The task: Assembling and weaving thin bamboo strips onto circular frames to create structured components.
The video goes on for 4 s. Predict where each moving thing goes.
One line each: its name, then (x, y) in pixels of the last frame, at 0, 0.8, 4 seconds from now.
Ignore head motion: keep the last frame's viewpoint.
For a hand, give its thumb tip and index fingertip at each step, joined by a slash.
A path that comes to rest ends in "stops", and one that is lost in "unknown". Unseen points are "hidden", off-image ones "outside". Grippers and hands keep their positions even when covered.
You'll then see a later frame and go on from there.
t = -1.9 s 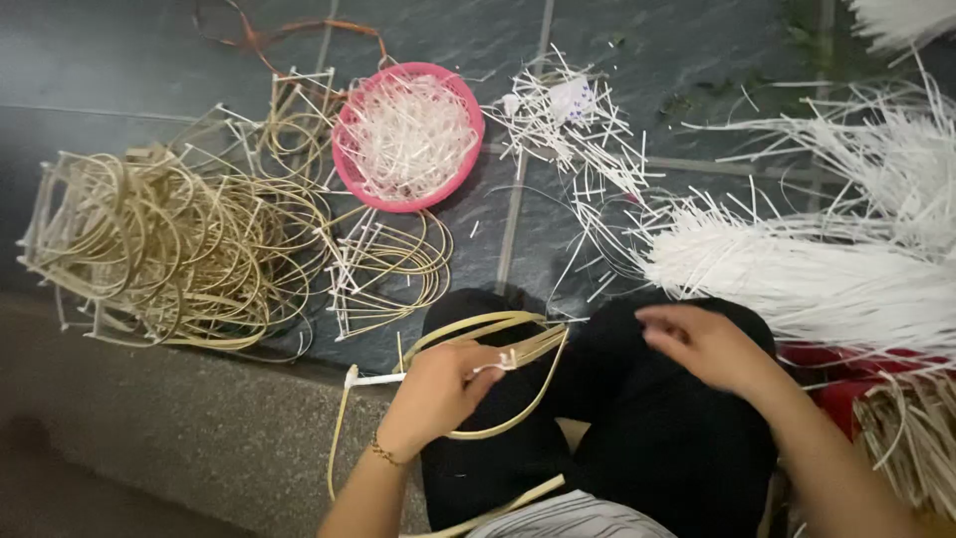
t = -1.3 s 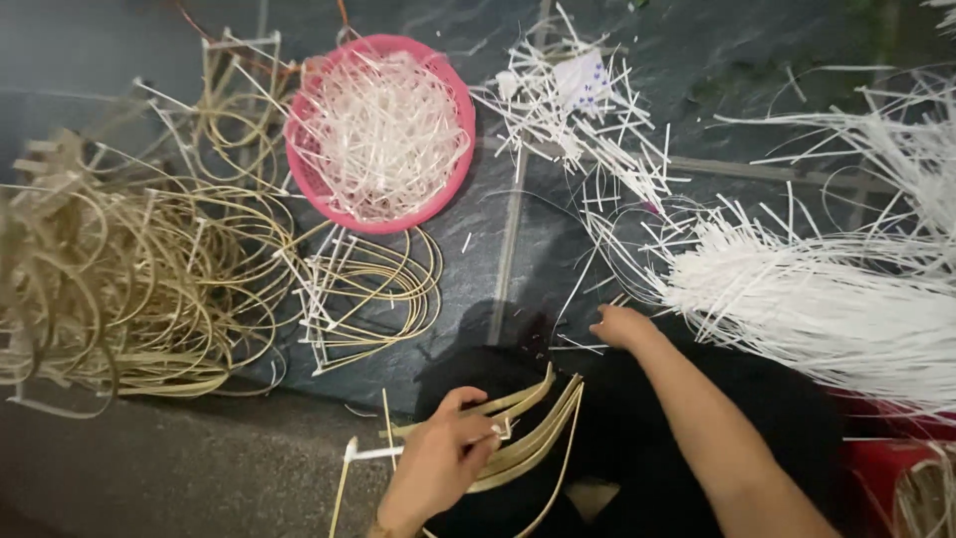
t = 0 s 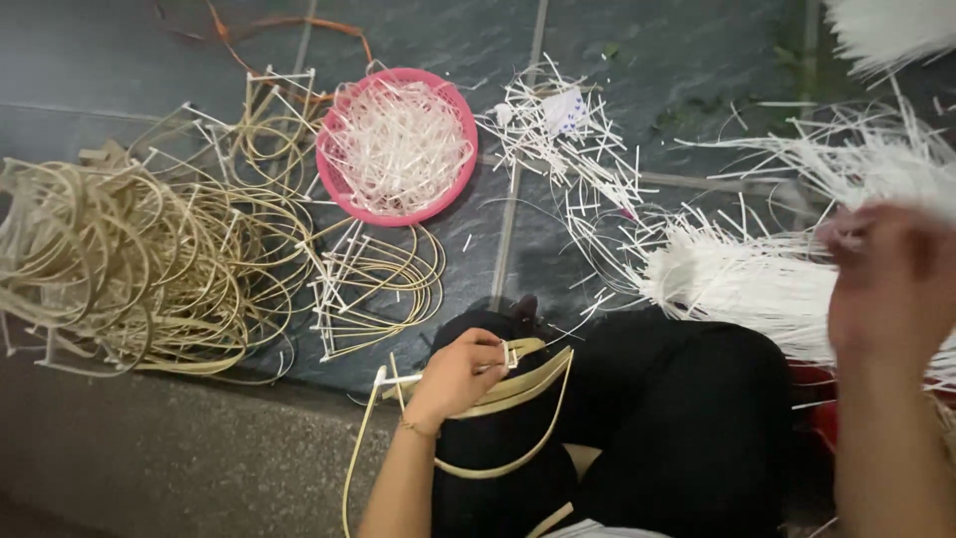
curved bamboo strip with white crossbar: (358, 441) (328, 474) hidden
left hand: (504, 372)/(505, 363) (471, 402)/(467, 392) (569, 521)/(568, 497)
right hand: (871, 215)/(863, 212) (854, 418)/(893, 401) outside

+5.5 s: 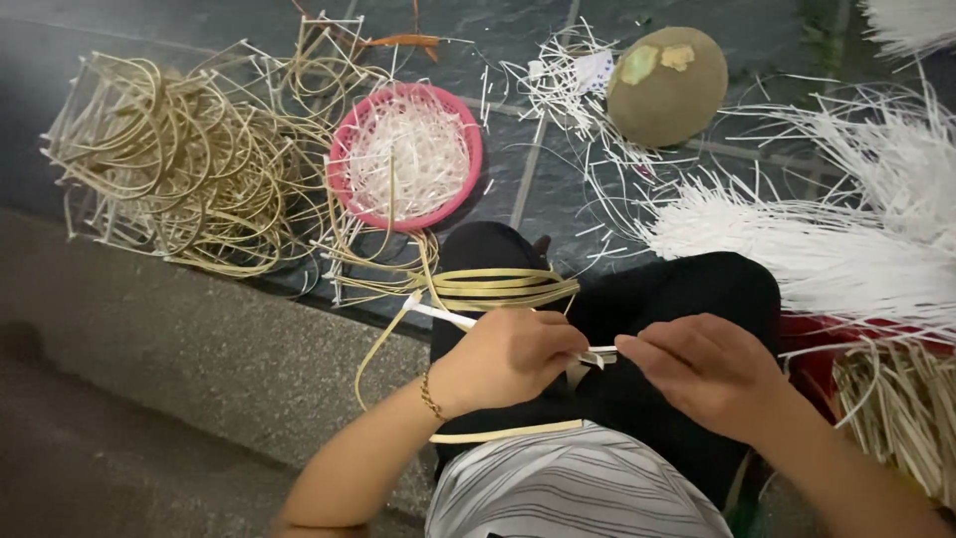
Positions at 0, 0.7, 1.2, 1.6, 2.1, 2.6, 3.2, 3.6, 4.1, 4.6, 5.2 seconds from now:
curved bamboo strip with white crossbar: (373, 359) (367, 363) (363, 357) (377, 352) (377, 351) (379, 351) (384, 338) (381, 342) (393, 321) (375, 348) (415, 430)
long white binding strip: (605, 351) (778, 365) (681, 361) (667, 392) (696, 366) (629, 376) (618, 337) (588, 348) (595, 324) (571, 289) (575, 288)
left hand: (570, 362)/(583, 353) (571, 370)/(586, 359) (577, 369)/(575, 352) (581, 384)/(579, 363) (581, 358)/(598, 335) (588, 385)/(572, 371) (578, 365)/(578, 361) (581, 344)/(583, 336) (571, 355)/(574, 362) (573, 353)/(571, 348) (584, 340)/(578, 351)
right hand: (642, 361)/(625, 342) (637, 386)/(612, 362) (594, 412)/(577, 379) (592, 340)/(604, 366) (592, 402)/(589, 377) (595, 338)/(601, 362) (594, 361)/(595, 344) (590, 370)/(586, 373) (618, 343)/(621, 323) (601, 339)/(607, 325) (595, 359)/(597, 352)

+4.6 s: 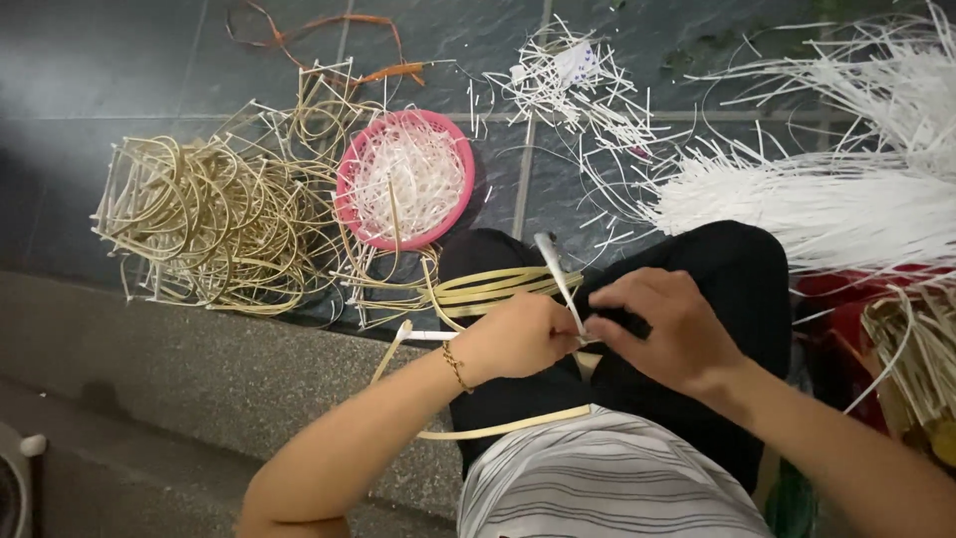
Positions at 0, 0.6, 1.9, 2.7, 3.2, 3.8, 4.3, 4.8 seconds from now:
curved bamboo strip with white crossbar: (384, 363) (430, 436) (423, 440) (424, 448) (477, 424) (483, 421) (484, 420) (496, 428)
long white binding strip: (562, 284) (567, 282) (607, 225) (536, 242) (540, 234) (476, 266) (456, 276) (457, 286)
left hand: (574, 346)/(574, 341) (583, 332)/(582, 344) (574, 307)/(579, 298) (478, 256)/(477, 247) (506, 297)/(510, 287) (518, 310)/(520, 299) (507, 306)/(509, 295) (515, 310)/(516, 295)
right hand: (595, 330)/(597, 315) (591, 351)/(595, 343) (600, 347)/(599, 334) (566, 406)/(557, 392) (545, 324)/(524, 300) (538, 327)/(523, 300) (544, 325)/(528, 298) (534, 327)/(519, 297)

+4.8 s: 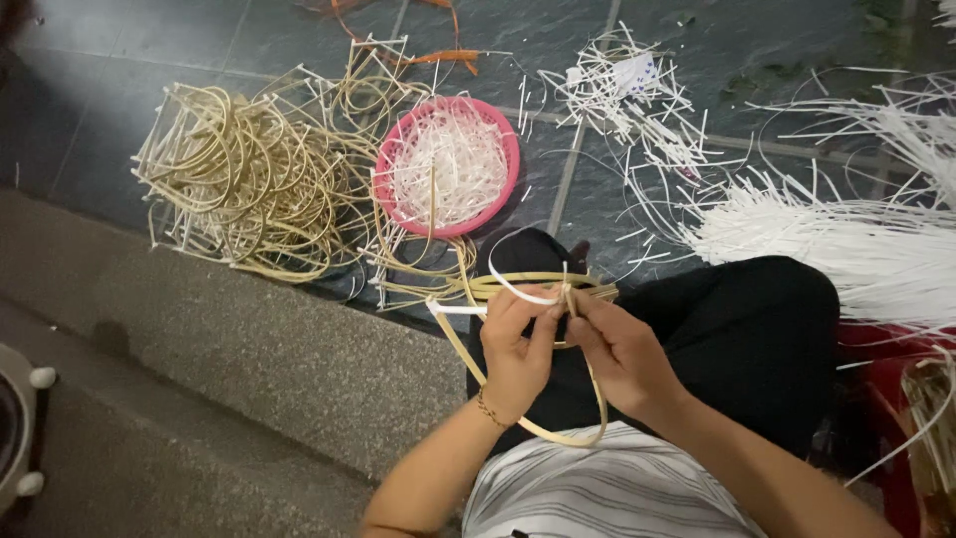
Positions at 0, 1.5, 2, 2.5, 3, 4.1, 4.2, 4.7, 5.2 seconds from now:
curved bamboo strip with white crossbar: (523, 423) (453, 419) (431, 362) (437, 361) (444, 360) stops
long white binding strip: (500, 276) (561, 300) (598, 279) (598, 278) (582, 281) (630, 283) (677, 285) (661, 398) (643, 389)
left hand: (556, 308)/(560, 293) (551, 342)/(551, 348) (608, 344)/(602, 339) (597, 338)/(586, 323) (585, 346)/(597, 331) (599, 352)/(618, 343) (608, 337)/(605, 320) (602, 341)/(593, 332) (623, 352)/(610, 343)
right hand: (574, 327)/(560, 296) (560, 367)/(546, 378) (591, 298)/(597, 304) (588, 276)/(592, 297) (577, 380)/(578, 371) (635, 298)/(633, 315) (646, 346)/(638, 338) (689, 407)/(652, 386) (614, 308)/(613, 334)

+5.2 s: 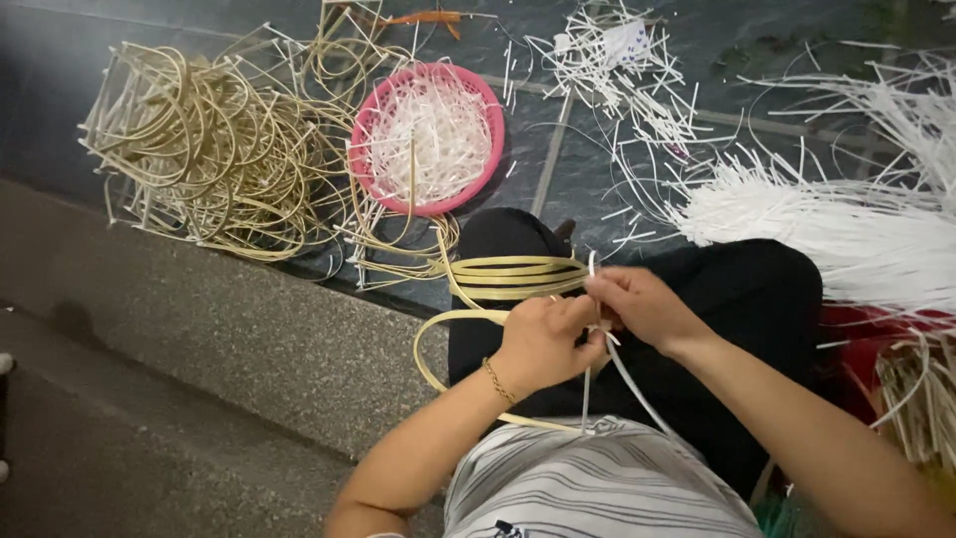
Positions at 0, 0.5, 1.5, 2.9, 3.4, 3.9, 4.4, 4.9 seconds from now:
curved bamboo strip with white crossbar: (417, 350) (408, 362) (399, 352) (406, 359) (407, 359) (403, 364) (411, 348) (405, 369)
long white binding strip: (620, 366) (592, 267) (637, 254) (572, 339) (595, 298) (584, 328) (544, 375) (532, 354)
left hand: (601, 330)/(587, 321) (577, 310)/(583, 299) (577, 320)/(560, 311) (584, 311)/(585, 302) (579, 322)/(568, 305) (562, 323)/(560, 315) (544, 323)/(561, 307) (534, 314)/(558, 297)
right hand: (590, 285)/(588, 312) (598, 346)/(599, 350) (601, 280)/(584, 321) (584, 302)/(584, 287) (592, 295)/(581, 306) (565, 317)/(572, 307) (567, 328)/(547, 320) (512, 439)/(520, 439)

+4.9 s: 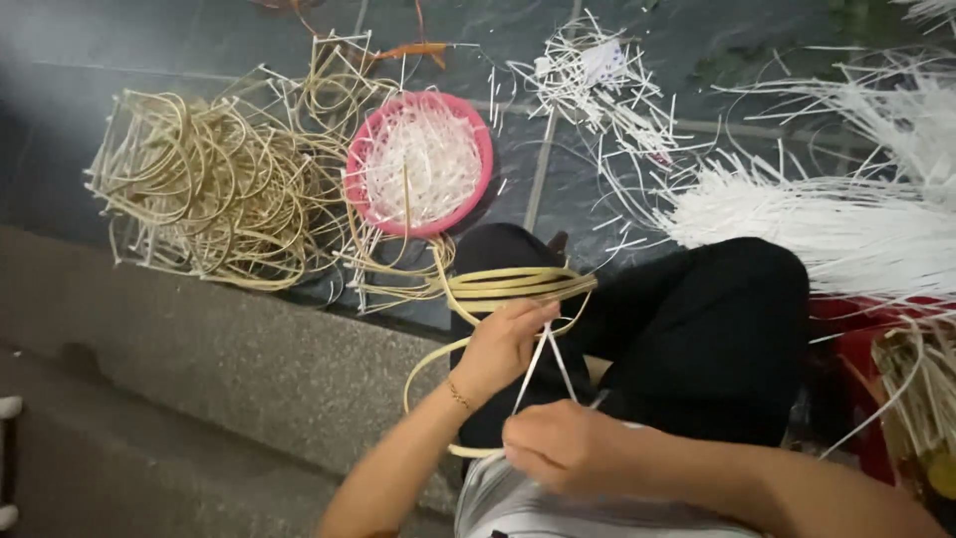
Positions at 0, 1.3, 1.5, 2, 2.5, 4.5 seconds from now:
curved bamboo strip with white crossbar: (409, 386) (668, 275) (705, 234) (695, 201) (704, 217) (362, 252)
long white binding strip: (532, 366) hidden hidden (777, 322) (777, 285) hidden
green-handled scissors: hidden (795, 477) (830, 439) (765, 371) (732, 351) hidden
left hand: (533, 326)/(556, 308) (635, 246)/(650, 227) (665, 255)/(679, 229) (688, 261)/(692, 242) (664, 239)/(673, 226) (415, 286)/(408, 264)
right hand: (515, 450)/(523, 451) (790, 495)/(830, 471) (789, 434)/(834, 399) (733, 391)/(748, 350) (719, 372)/(715, 351) (809, 369)/(823, 354)

